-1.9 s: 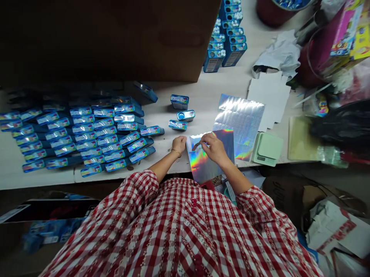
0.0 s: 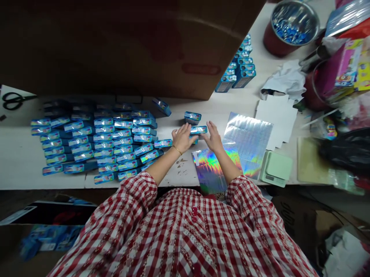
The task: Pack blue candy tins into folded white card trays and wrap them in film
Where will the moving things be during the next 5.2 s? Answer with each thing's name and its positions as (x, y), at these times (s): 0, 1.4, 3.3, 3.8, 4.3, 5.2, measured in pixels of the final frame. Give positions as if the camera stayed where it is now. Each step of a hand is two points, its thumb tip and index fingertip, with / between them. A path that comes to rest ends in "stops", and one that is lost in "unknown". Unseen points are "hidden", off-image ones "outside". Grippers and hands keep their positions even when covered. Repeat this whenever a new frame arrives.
holographic sticker sheet: (215, 170) (255, 148) hidden hidden hidden hidden
holographic sticker sheet: (247, 142) (235, 172) hidden hidden hidden hidden
left hand: (195, 136)/(193, 126) (201, 160)/(203, 150) unknown
right hand: (203, 132)/(205, 124) (262, 151)/(267, 150) unknown

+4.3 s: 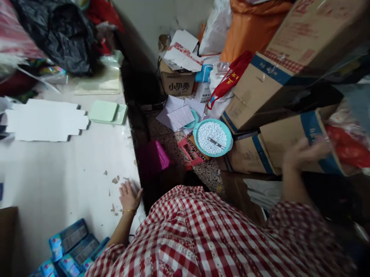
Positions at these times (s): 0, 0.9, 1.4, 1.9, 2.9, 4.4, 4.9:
teal basin of white candies: (212, 138) (207, 132) (198, 134) (207, 134) (162, 147) (148, 157) (148, 157)
pink stool with brown cushion: (195, 151) (195, 151) (186, 144) (192, 145) (192, 145) (206, 165) (192, 161)
left hand: (141, 188)/(127, 183) (147, 175)/(135, 172) (136, 179)/(119, 178) (146, 170)/(133, 164) (164, 181)/(162, 182) (141, 203)/(136, 191) (138, 204)/(134, 192)
right hand: (304, 137)/(310, 133) (191, 129)/(190, 130) (167, 148)/(167, 148) (218, 147)/(219, 148) (177, 149)/(178, 149) (191, 159)/(192, 157) unknown

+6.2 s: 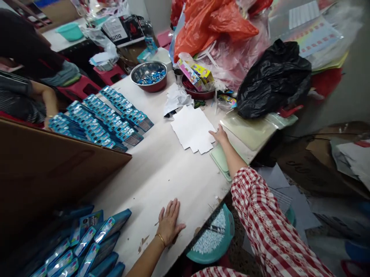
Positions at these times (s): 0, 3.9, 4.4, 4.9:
stack of white card blanks: (194, 129) (178, 154) stops
right hand: (209, 134)/(218, 125) (257, 137)/(257, 135) (257, 134)/(262, 131) (253, 133)/(256, 130)

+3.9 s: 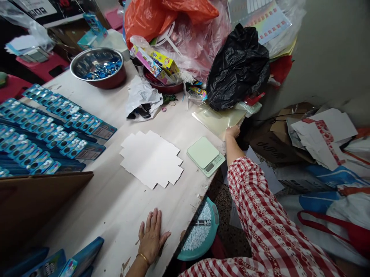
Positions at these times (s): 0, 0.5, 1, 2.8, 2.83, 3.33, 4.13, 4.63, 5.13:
stack of white card blanks: (151, 159) (151, 159) (151, 159) (145, 149) (145, 148) (130, 173) (129, 179) (121, 196) (137, 223)
stack of clear film sheets: (219, 119) (219, 119) (220, 118) (176, 147) (176, 147) (160, 159) (169, 147) stops
left hand: (165, 230)/(160, 213) (165, 230)/(160, 213) (167, 229)/(161, 211) (154, 163)/(150, 163) (154, 163)/(150, 163) (132, 188)/(130, 184) (124, 202)/(118, 199) outside outside
right hand: (230, 128)/(230, 126) (230, 126)/(234, 122) (225, 125)/(228, 122) (185, 164)/(187, 160) (185, 164)/(187, 160) (171, 166)/(173, 159) (152, 209)/(144, 196) (150, 216)/(153, 211) (167, 248)/(167, 238)

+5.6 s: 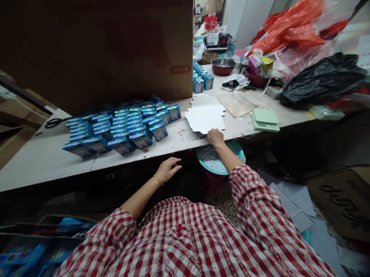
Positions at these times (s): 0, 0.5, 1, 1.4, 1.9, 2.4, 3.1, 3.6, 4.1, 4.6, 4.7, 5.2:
white card tray blank: hidden hidden (204, 124) (205, 122) (193, 134) (192, 134) (192, 129) (193, 129) (193, 124) stops
left hand: (181, 166)/(182, 161) (186, 149)/(184, 142) (188, 143)/(188, 138) (188, 143)/(189, 140) (179, 151)/(182, 151) (181, 148)/(183, 149) (193, 144)/(193, 146) (196, 141)/(194, 144) (195, 138)/(192, 142) (194, 138)/(194, 139) (194, 139)/(195, 136) (194, 145)/(195, 144)
right hand: (211, 133)/(210, 134) (208, 134)/(207, 136) (210, 143)/(207, 133) (215, 133)/(213, 134) (191, 156)/(188, 154) (205, 146)/(203, 146) (200, 142)/(196, 141) (203, 154)/(197, 146) (203, 139)/(201, 132) (202, 139)/(199, 130) stops

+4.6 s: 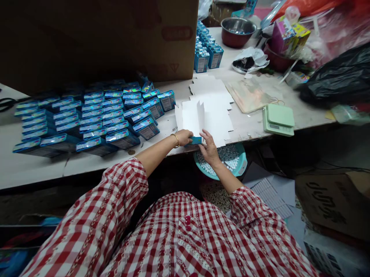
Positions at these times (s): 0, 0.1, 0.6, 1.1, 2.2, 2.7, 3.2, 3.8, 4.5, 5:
white card tray blank: (191, 122) (191, 122) (190, 123) (176, 144) (177, 170) (175, 171) (175, 172) stops
left hand: (192, 141)/(192, 140) (191, 141)/(193, 136) (191, 149)/(192, 146) (182, 179)/(177, 175) (161, 149)/(166, 143) (162, 149)/(165, 143) (163, 150)/(165, 146) (171, 151)/(172, 152) (166, 148)/(165, 144) (162, 145)/(164, 145)
right hand: (202, 145)/(200, 133) (202, 145)/(199, 134) (201, 146)/(199, 130) (182, 126)/(184, 113) (182, 148)/(178, 149) unknown

